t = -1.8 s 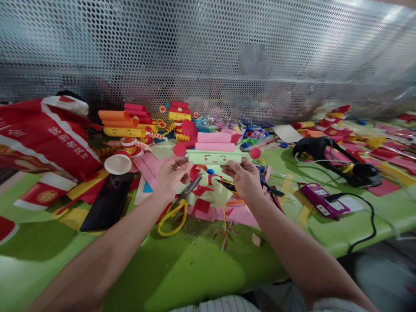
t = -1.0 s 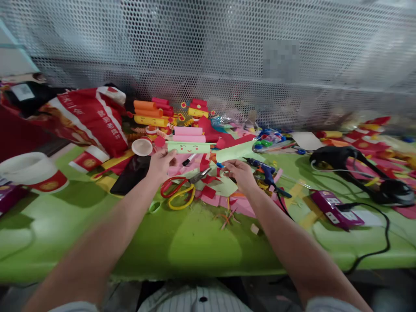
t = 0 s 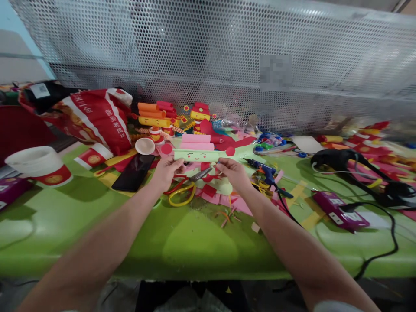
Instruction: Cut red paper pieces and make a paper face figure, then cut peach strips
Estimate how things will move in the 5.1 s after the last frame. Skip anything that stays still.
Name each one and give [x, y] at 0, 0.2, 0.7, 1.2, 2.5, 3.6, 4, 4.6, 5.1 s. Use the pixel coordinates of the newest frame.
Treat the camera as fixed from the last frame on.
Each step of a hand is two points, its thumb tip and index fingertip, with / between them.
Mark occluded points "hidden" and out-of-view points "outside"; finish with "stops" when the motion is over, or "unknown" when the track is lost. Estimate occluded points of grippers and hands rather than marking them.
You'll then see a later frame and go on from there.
green paper face figure with pink hat: [196, 152] [198, 152] [200, 154] [201, 157] [203, 157] [200, 154] [199, 154] [172, 136] [184, 142]
left hand: [188, 161]/[184, 163] [191, 164]/[190, 164] [194, 167]/[191, 166] [195, 167]/[192, 167] [193, 167]/[192, 169] [190, 166]/[190, 165] [189, 164]/[188, 165] [167, 147]/[163, 151] [176, 155]/[175, 156]
right hand: [213, 165]/[216, 162] [216, 163]/[220, 159] [213, 168]/[213, 168] [212, 169]/[213, 169] [214, 167]/[212, 168] [219, 166]/[216, 166] [218, 166]/[215, 164] [216, 170]/[212, 172] [215, 172]/[210, 172]

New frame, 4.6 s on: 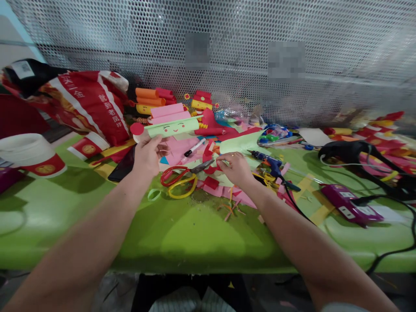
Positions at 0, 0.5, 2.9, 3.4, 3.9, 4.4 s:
green paper face figure with pink hat: [171, 124] [184, 131] [166, 148] stops
red and yellow scissors: [188, 176] [188, 176] hidden [190, 171] [191, 168] [190, 167]
left hand: [165, 134]/[161, 139] [175, 143]/[174, 145] unknown
right hand: [218, 162]/[214, 163] [217, 163]/[211, 163] [230, 174]/[223, 170] [224, 178]/[219, 174] [224, 160]/[222, 162] [190, 149]/[190, 149]

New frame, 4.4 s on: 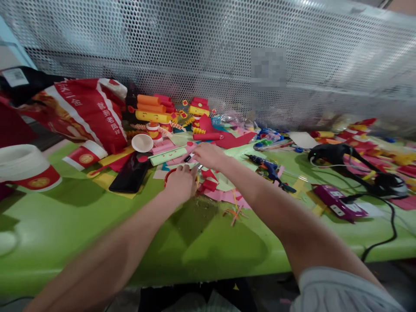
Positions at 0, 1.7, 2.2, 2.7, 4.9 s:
left hand: [195, 182]/[195, 172] [184, 187]/[194, 173] [185, 186]/[193, 174] [186, 185]/[194, 175] [190, 186]/[194, 178]

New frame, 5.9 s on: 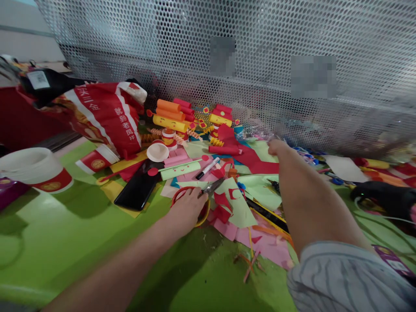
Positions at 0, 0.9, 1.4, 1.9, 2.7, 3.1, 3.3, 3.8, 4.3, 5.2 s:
red and yellow scissors: [205, 192] [205, 192] [205, 192] [206, 193] [201, 186] [191, 177] [191, 176] [194, 177] [199, 178] [195, 181]
small light green paper scrap: [239, 205] [239, 205] [239, 205] [239, 205] [239, 205] [239, 205] [239, 205] [231, 201] [228, 179] [247, 194]
left hand: [191, 209]/[206, 198] [195, 210]/[206, 200] [194, 207]/[204, 196] [197, 206]/[204, 196] [191, 200]/[200, 182] [182, 188]/[188, 172] [181, 186]/[188, 172] [182, 184]/[188, 172] [187, 188]/[197, 177] [187, 189]/[193, 180]

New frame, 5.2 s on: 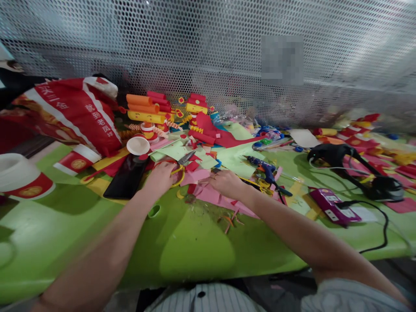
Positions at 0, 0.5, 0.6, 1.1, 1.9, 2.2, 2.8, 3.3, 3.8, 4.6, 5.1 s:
peach paper sheet: hidden hidden hidden hidden hidden hidden hidden hidden [208, 178] [202, 173] [207, 195]
left hand: [172, 176]/[177, 168] [170, 174]/[175, 168] [169, 174]/[175, 168] [174, 174]/[179, 166] [187, 176]/[189, 171] [192, 183]/[190, 172] [189, 179]/[187, 169] [195, 181]/[191, 172] [198, 179]/[197, 174] [184, 164]/[189, 161] [182, 165]/[189, 161]
right hand: [213, 181]/[212, 184] [218, 171]/[217, 171] [219, 173]/[218, 173] [217, 185]/[211, 186] [218, 175]/[213, 178] [219, 177]/[211, 177] [220, 177]/[215, 179] [218, 178]/[215, 181] [216, 178]/[216, 182] [220, 180]/[215, 178] [262, 195]/[258, 201]

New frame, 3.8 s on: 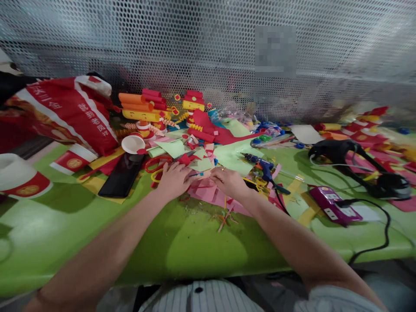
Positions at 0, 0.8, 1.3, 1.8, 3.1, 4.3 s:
peach paper sheet: [203, 177] [197, 171] [197, 194] [186, 191] [186, 180] [190, 178]
left hand: [193, 177]/[192, 172] [180, 162]/[185, 159] [178, 163]/[185, 160] [175, 161]/[176, 156] [181, 178]/[180, 169] [187, 203]/[180, 211]
right hand: [211, 177]/[211, 181] [215, 178]/[210, 177] [252, 195]/[248, 200] [235, 172]/[233, 176] [214, 203]/[213, 206] [214, 199]/[219, 204]

